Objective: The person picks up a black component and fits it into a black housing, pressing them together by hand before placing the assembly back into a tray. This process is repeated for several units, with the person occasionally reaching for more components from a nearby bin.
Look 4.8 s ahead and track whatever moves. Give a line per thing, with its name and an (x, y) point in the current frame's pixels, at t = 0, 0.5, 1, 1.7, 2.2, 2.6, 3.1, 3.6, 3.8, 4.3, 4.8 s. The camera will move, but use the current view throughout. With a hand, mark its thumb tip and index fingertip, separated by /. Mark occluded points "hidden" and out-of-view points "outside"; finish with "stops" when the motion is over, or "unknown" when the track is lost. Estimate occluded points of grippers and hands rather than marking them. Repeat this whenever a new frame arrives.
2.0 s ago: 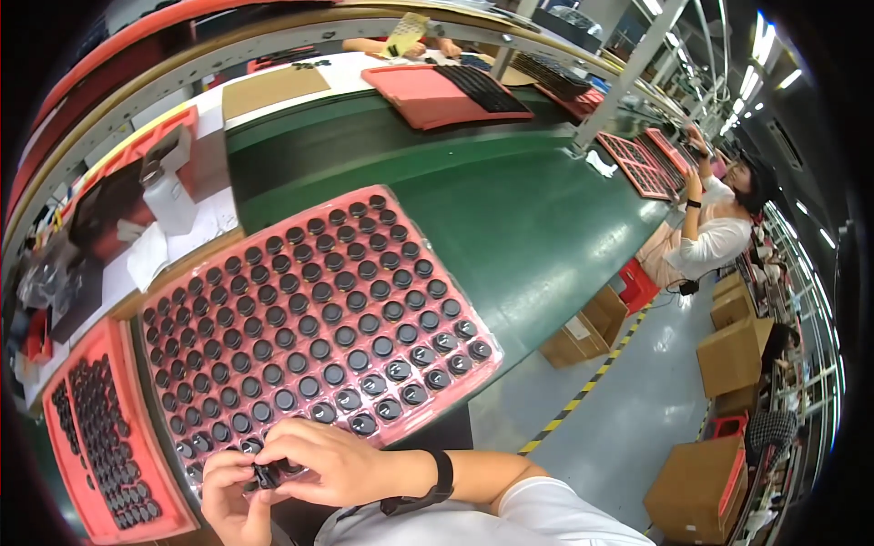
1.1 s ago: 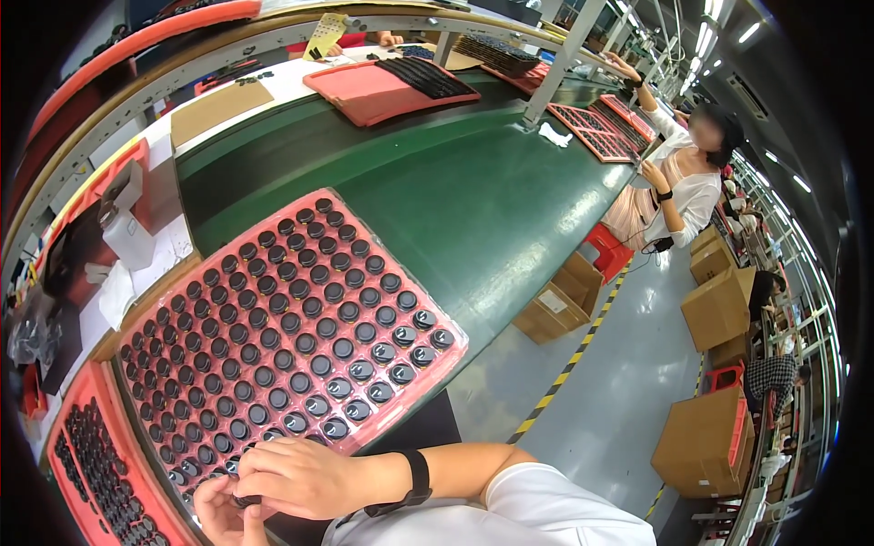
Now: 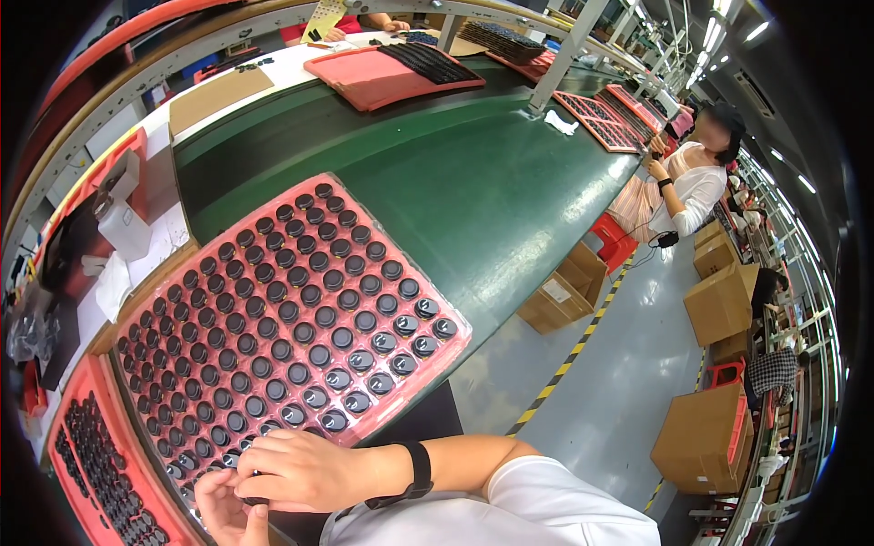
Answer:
small black disc component: (259, 500) (259, 500) (259, 500) (257, 495) (233, 472) (218, 456) (203, 438) (243, 480) (250, 478) (259, 483) hidden
small black disc component: (250, 501) (250, 502) (250, 502) (232, 498) (226, 518) (221, 534) (220, 536) hidden hidden hidden hidden
round black housing: hidden hidden hidden hidden (204, 447) (204, 447) (202, 448) (244, 492) (251, 488) (246, 490) (254, 502)
left hand: (264, 506)/(217, 468) (264, 507)/(217, 474) (263, 513)/(212, 480) (227, 503)/(211, 490) (221, 527)/(222, 520) (229, 537)/(218, 520) (224, 534)/(221, 527) (249, 509)/(223, 496) (263, 501)/(232, 484) (263, 505)/(224, 478) (277, 512)/(234, 480)
right hand: (272, 506)/(247, 492) (270, 505)/(247, 496) (274, 509)/(254, 493) (273, 503)/(250, 490) (269, 473)/(232, 461) (223, 448)/(200, 439) (217, 441)/(197, 436) (254, 493)/(233, 471) (263, 493)/(241, 470) (263, 493)/(250, 472) (261, 499)/(258, 478)

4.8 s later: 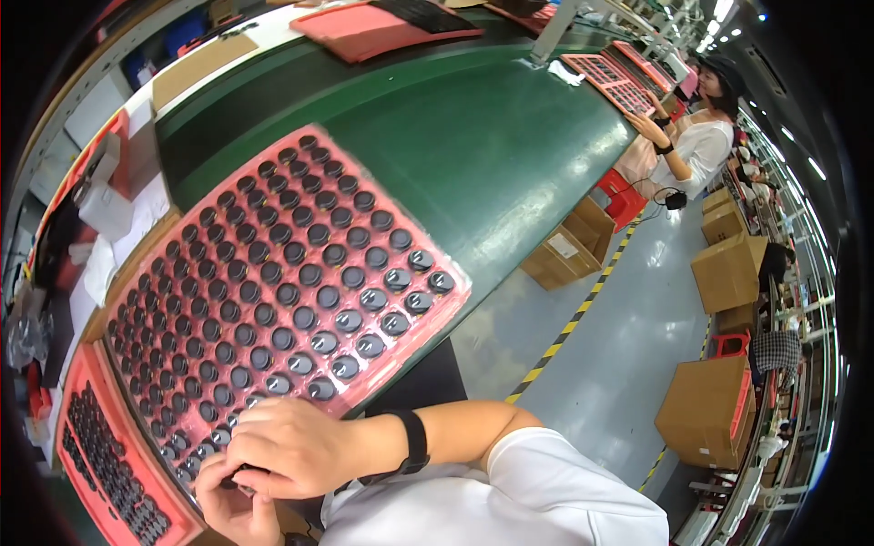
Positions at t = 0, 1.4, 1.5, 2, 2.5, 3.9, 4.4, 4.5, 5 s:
small black disc component: hidden (252, 458) (261, 458) (253, 470) (257, 470) (192, 414) (206, 451) (208, 472) (215, 401)
small black disc component: hidden hidden (238, 487) (237, 488) (241, 489) (213, 489) (214, 479) (211, 479) hidden
round black housing: (243, 479) (255, 468) (259, 471) (260, 474) (263, 475) (196, 421) stops
left hand: (267, 489)/(225, 455) (277, 478)/(232, 458) (278, 484)/(234, 461) (280, 488)/(234, 462) (281, 488)/(234, 463) (220, 495)/(204, 477) (224, 488)/(190, 456) (223, 485)/(181, 453) (220, 490)/(195, 466)
right hand: (248, 477)/(244, 454) (254, 461)/(239, 438) (253, 458)/(239, 434) (252, 462)/(237, 440) (251, 467)/(240, 438) (200, 418)/(185, 407) (200, 438)/(188, 431) (209, 470)/(202, 461) (221, 399)/(211, 392)

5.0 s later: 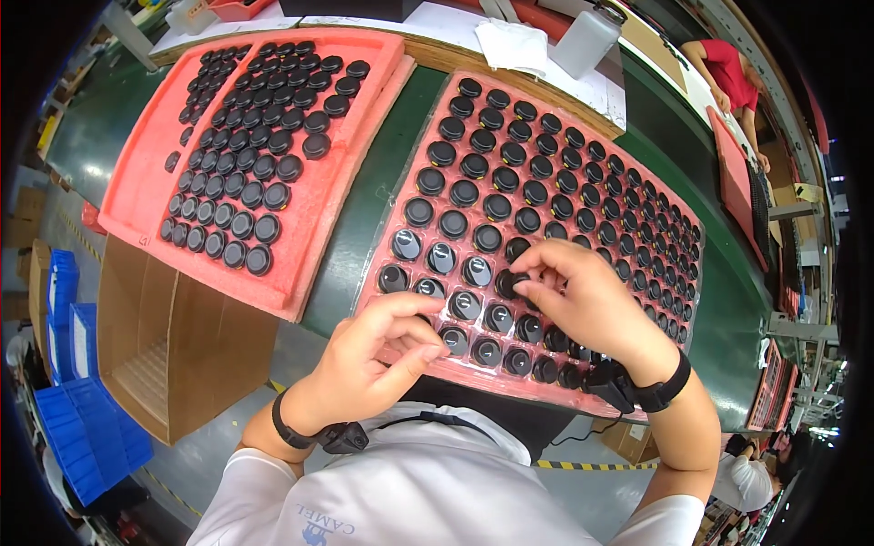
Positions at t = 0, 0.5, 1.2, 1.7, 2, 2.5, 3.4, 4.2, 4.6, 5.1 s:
small black disc component: (516, 283) (521, 282) (590, 383) (592, 376) (559, 387) (564, 395) (556, 394) (551, 323) (518, 279) hidden
round black housing: (507, 285) (512, 285) (533, 382) (546, 378) (546, 385) (552, 397) (544, 395) (540, 333) (512, 282) (512, 288)
left hand: (430, 351)/(432, 302) (439, 357)/(447, 313) (524, 397)/(539, 350) (540, 397)/(543, 351) (533, 410)/(550, 360) (541, 420)/(548, 364) (534, 423)/(541, 368) (425, 345)/(433, 300) (361, 316)/(366, 292) (354, 308)/(359, 288)
right hand: (528, 291)/(525, 274) (527, 297)/(527, 272) (582, 403)/(584, 358) (615, 377)/(585, 349) (566, 403)/(581, 359) (569, 404)/(574, 365) (590, 418)/(578, 356) (558, 336)/(565, 309) (519, 288)/(528, 266) (533, 301)/(544, 279)

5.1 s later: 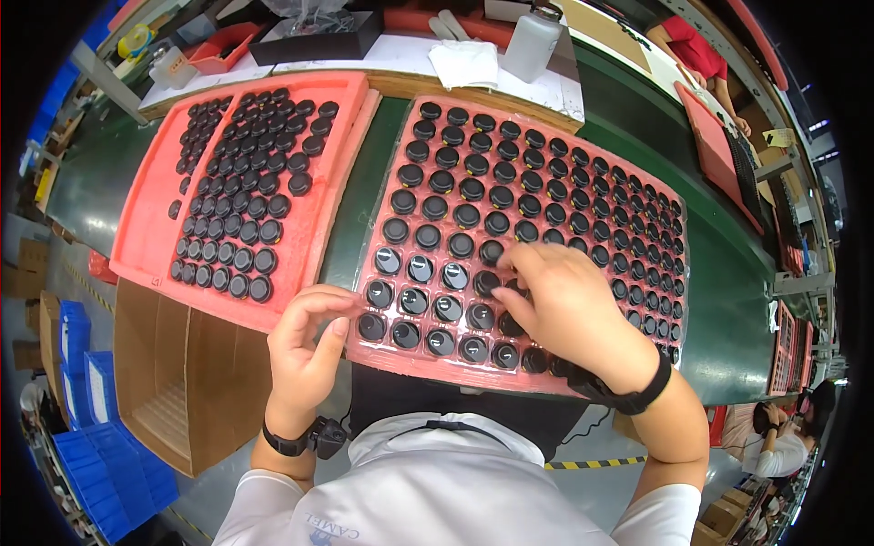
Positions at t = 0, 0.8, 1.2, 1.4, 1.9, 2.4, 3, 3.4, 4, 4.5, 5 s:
stack of black disc components: hidden hidden hidden hidden hidden hidden hidden hidden hidden (628, 185) (549, 314)
left hand: (345, 321)/(348, 303) (308, 225)/(319, 197) unknown
right hand: (509, 295)/(515, 272) (687, 377)/(690, 372) (679, 367)/(678, 365) stops

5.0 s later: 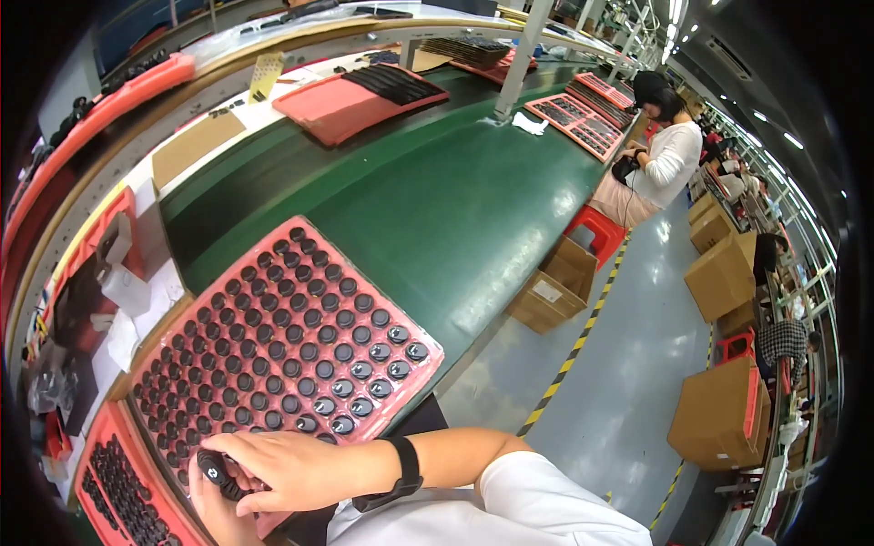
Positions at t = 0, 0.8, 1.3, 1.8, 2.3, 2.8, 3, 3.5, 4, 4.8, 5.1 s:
stack of black disc components: (221, 475) (274, 510) (294, 503) (293, 503) (295, 504) (294, 504) (296, 505) (288, 504) (288, 502) (280, 507) (265, 505)
left hand: (203, 467)/(212, 452) (290, 517)/(264, 499) (300, 514)/(278, 496) (303, 515)/(280, 498) (305, 514)/(282, 494) (300, 516)/(276, 498) (300, 518)/(277, 500) (294, 516)/(269, 499) (297, 516)/(273, 497) (275, 517)/(251, 501) (274, 527)/(247, 505)
right hand: (251, 508)/(209, 443) (292, 512)/(257, 494) (311, 506)/(285, 487) (314, 503)/(290, 485) (310, 500)/(288, 482) (312, 505)/(287, 485) (314, 503)/(289, 490) (305, 505)/(282, 481) (302, 504)/(276, 483) (271, 480)/(262, 488) (280, 487)/(261, 474)

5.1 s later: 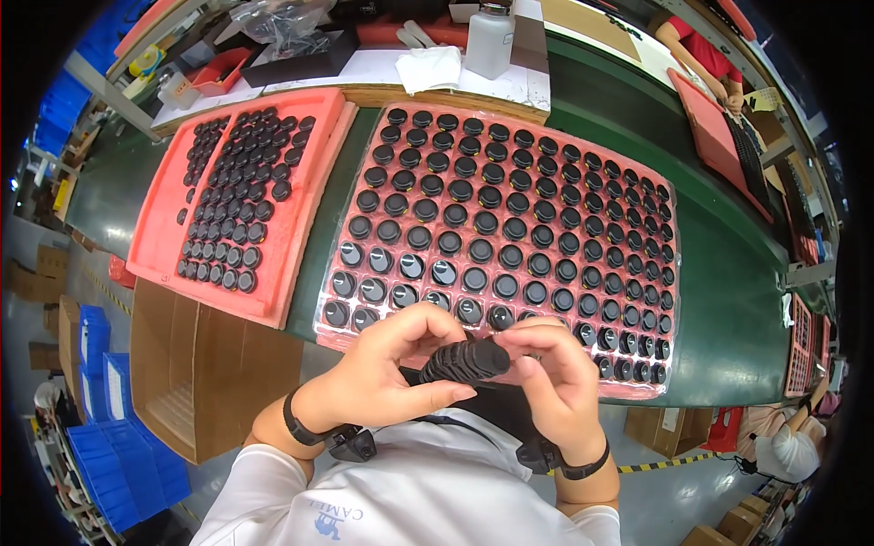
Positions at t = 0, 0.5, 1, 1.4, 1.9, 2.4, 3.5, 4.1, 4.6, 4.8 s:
stack of black disc components: (466, 362) (467, 371) (469, 372) (469, 373) (468, 373) (471, 374) (452, 412) (454, 376) (416, 364) (371, 327)
small black disc component: hidden hidden hidden hidden hidden hidden hidden (488, 371) (504, 342) (503, 285)
left hand: (466, 398)/(461, 347) (476, 393)/(479, 353) (472, 391)/(477, 354) (470, 393)/(478, 357) (471, 396)/(473, 349) (469, 395)/(474, 355) (461, 425)/(489, 388) (470, 413)/(469, 386) (431, 403)/(437, 389) (391, 361)/(395, 357)
right hand: (508, 365)/(501, 333) (500, 392)/(504, 346) (507, 397)/(504, 349) (486, 399)/(505, 362) (496, 398)/(507, 352) (485, 398)/(491, 354) (461, 429)/(458, 399) (483, 401)/(491, 355) (502, 359)/(499, 331) (509, 307)/(507, 284)

